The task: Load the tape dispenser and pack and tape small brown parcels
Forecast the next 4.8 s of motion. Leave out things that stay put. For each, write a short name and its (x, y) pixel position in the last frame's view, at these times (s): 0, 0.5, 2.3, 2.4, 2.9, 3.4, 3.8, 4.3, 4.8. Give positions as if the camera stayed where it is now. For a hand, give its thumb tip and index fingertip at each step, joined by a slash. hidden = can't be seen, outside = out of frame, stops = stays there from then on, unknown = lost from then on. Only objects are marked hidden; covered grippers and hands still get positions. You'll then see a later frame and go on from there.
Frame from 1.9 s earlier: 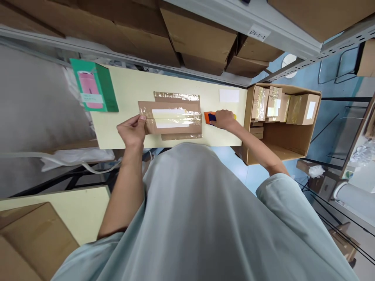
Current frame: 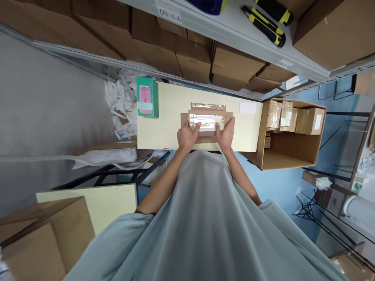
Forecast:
small brown cardboard box: (207, 123) (209, 124) (203, 127) (201, 121) (202, 124) (201, 129) (150, 165) (98, 232) (73, 264)
right hand: (217, 124)/(232, 117) (227, 121)/(233, 121) (220, 131)/(227, 128) (216, 130)/(227, 124) (233, 130)/(231, 122) (222, 130)/(223, 121) (166, 156)/(163, 142) (89, 222)/(75, 215) (21, 273)/(27, 258)

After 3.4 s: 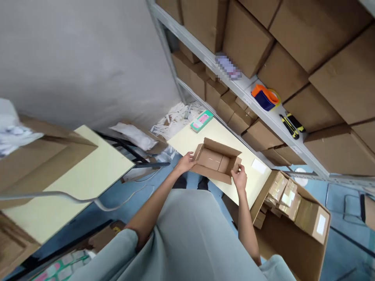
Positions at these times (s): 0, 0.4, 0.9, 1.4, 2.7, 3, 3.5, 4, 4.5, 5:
small brown cardboard box: (216, 161) (164, 161) (63, 190) (12, 203) (23, 205) stops
right hand: (232, 170)/(236, 165) (183, 160)/(189, 150) (83, 172)/(87, 159) (17, 170)/(34, 163) outside outside outside unknown

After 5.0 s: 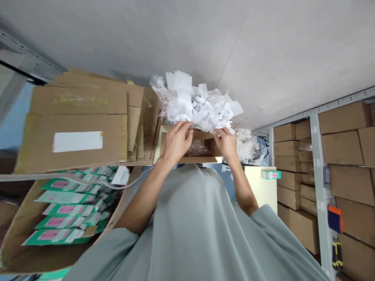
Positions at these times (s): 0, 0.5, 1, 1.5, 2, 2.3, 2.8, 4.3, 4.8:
small brown cardboard box: (198, 148) (198, 148) (198, 148) (199, 155) (243, 186) (265, 207) (271, 210) (280, 210) (279, 208)
clear bubble wrap piece: (205, 121) (204, 139) (195, 147) (198, 154) (239, 180) (261, 200) (266, 205) (264, 202) (264, 202)
left hand: (190, 131)/(195, 123) (193, 135)/(192, 129) (179, 150)/(178, 147) (172, 150)/(171, 149) (231, 169)/(229, 168) (260, 186)/(259, 185) (269, 190)/(268, 190) unknown
right hand: (214, 134)/(211, 131) (220, 152)/(215, 152) (214, 151)/(212, 143) (226, 158)/(226, 160) (261, 200)/(256, 203) (280, 228)/(271, 229) (282, 233)/(274, 234) (284, 220)/(278, 222) unknown

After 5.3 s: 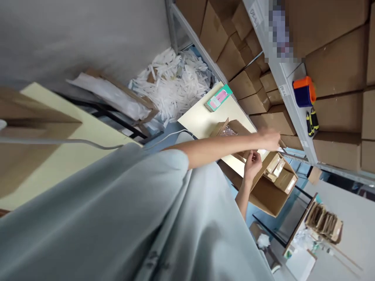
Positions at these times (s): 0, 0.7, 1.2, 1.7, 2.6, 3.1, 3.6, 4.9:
small brown cardboard box: (236, 137) (242, 142) (238, 142) (238, 142) (172, 161) outside outside outside
green and pink product box: (219, 98) (231, 122) (243, 143) (235, 143) (165, 165) outside outside outside
clear bubble wrap piece: (229, 132) (229, 132) (229, 132) (229, 132) (164, 141) outside outside hidden
right hand: (252, 153)/(249, 154) (255, 158)/(250, 157) (247, 155)/(253, 142) (240, 149)/(240, 144) (209, 147)/(211, 149) (76, 164)/(90, 163) outside outside

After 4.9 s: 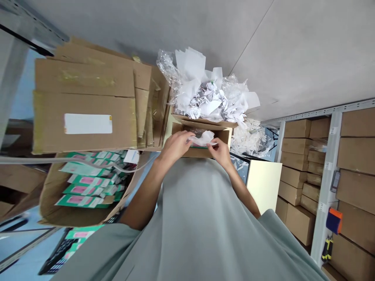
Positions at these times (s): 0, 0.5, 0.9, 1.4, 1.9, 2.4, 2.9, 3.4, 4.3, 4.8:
small white foam wrap piece: (201, 139) (193, 141) (193, 141) (193, 141) (193, 141) (193, 141) (193, 141) (193, 141) hidden hidden
long white foam sheet: (190, 72) (190, 72) (190, 70) (201, 79) (214, 94) (229, 92) (259, 86) (231, 117) (205, 141) (202, 138)
left hand: (192, 139)/(197, 135) (186, 98)/(187, 92) (189, 84)/(183, 68) (188, 85)/(187, 73) (192, 92)/(196, 81) (193, 89)/(197, 80) (191, 87)/(195, 78) (197, 129)/(192, 122) (186, 143)/(187, 143) (192, 143)/(195, 143)
right hand: (207, 143)/(209, 143) (211, 94)/(214, 95) (196, 67)/(193, 57) (221, 75)/(219, 78) (236, 94)/(233, 94) (272, 86)/(271, 82) (305, 116)/(304, 108) (271, 142)/(273, 138) (228, 143)/(225, 141) (211, 145)/(212, 146)

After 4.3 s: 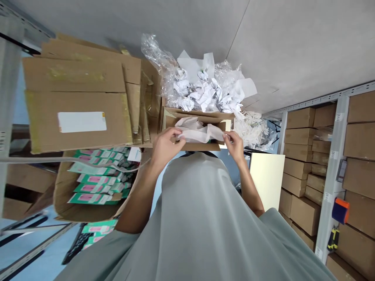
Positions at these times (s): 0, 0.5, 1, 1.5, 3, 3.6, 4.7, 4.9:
orange and blue tape dispenser: (340, 211) (340, 211) (340, 211) (340, 211) (340, 211) (340, 211) (339, 207) (333, 218)
small brown cardboard box: (199, 137) (199, 137) (197, 138) (250, 178) (282, 210) (274, 204) (334, 231) (334, 231)
green and pink product box: hidden hidden (194, 141) (241, 176) hidden hidden hidden hidden
long white foam sheet: (200, 134) (199, 132) (196, 134) (248, 172) hidden hidden hidden hidden
left hand: (180, 137)/(181, 136) (187, 137)/(191, 137) (171, 138)/(171, 138) (231, 162)/(230, 161) (270, 194)/(283, 186) (269, 189)/(267, 190) (324, 205)/(325, 206) (317, 212)/(316, 210)
right hand: (224, 135)/(222, 134) (207, 138)/(209, 140) (224, 144)/(223, 147) (260, 191)/(256, 193) (268, 213)/(279, 218) (269, 214)/(267, 211) (328, 205)/(330, 205) (325, 215)/(318, 207)

